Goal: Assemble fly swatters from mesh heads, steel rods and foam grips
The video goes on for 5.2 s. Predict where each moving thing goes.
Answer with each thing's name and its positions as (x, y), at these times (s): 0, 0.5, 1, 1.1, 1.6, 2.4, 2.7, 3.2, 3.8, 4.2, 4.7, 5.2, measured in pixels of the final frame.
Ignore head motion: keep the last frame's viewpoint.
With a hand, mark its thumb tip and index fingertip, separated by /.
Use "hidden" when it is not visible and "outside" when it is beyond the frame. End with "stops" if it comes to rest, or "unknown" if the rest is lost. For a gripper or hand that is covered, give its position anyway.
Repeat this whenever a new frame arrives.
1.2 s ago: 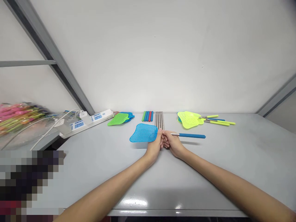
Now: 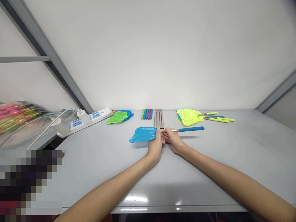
left hand: (161, 128)/(161, 137) (159, 127)/(160, 137) (160, 127)/(163, 139) (159, 127)/(163, 140) (158, 126)/(163, 139) (161, 128)/(164, 141) (162, 129)/(167, 142) (161, 128)/(164, 141) (162, 128)/(163, 138) (162, 128)/(160, 136) (161, 125)/(159, 136) (164, 128)/(166, 138)

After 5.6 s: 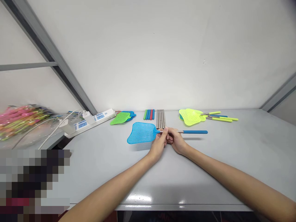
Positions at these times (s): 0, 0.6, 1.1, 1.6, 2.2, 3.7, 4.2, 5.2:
left hand: (167, 128)/(168, 139) (164, 126)/(166, 138) (163, 127)/(166, 138) (160, 127)/(161, 138) (150, 125)/(158, 132) (164, 126)/(166, 139) (161, 127)/(161, 137) (166, 127)/(166, 137)

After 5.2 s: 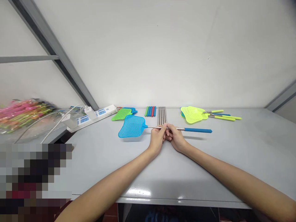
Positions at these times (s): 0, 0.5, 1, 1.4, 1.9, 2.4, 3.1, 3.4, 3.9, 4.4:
blue fly swatter with steel rod and blue grip: (165, 128) (162, 129) (162, 127) (163, 128) (162, 128) (160, 128) stops
left hand: (167, 124)/(167, 134) (168, 124)/(170, 136) (165, 124)/(167, 135) (164, 125)/(164, 135) (162, 124)/(162, 134) (156, 122)/(163, 134) (160, 125)/(162, 138) (160, 127)/(163, 137) (161, 128)/(162, 138) (170, 125)/(170, 135)
right hand: (167, 124)/(169, 136) (167, 123)/(170, 137) (166, 125)/(169, 136) (166, 126)/(170, 134) (169, 125)/(173, 133) (170, 124)/(174, 132) (167, 125)/(170, 135) (167, 125)/(169, 136) (166, 126)/(168, 136) (167, 124)/(171, 136)

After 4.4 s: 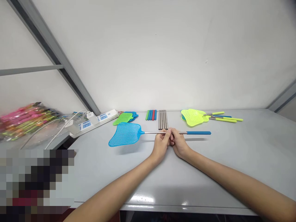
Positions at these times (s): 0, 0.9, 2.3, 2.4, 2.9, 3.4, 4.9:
left hand: (171, 129)/(171, 139) (169, 129)/(170, 140) (167, 131)/(169, 140) (167, 131)/(169, 140) (166, 132)/(170, 141) (167, 132)/(168, 141) (165, 126)/(167, 139)

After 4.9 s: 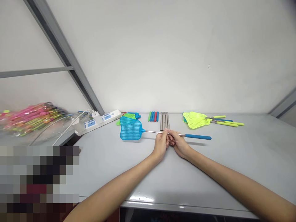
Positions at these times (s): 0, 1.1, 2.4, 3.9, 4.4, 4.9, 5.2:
blue fly swatter with steel rod and blue grip: (165, 133) (159, 133) (161, 132) (158, 133) stops
right hand: (168, 130)/(172, 140) (169, 126)/(166, 126) (174, 127)/(177, 134) (169, 130)/(175, 138) (171, 130)/(176, 136) (173, 130)/(178, 136) (173, 129)/(179, 138)

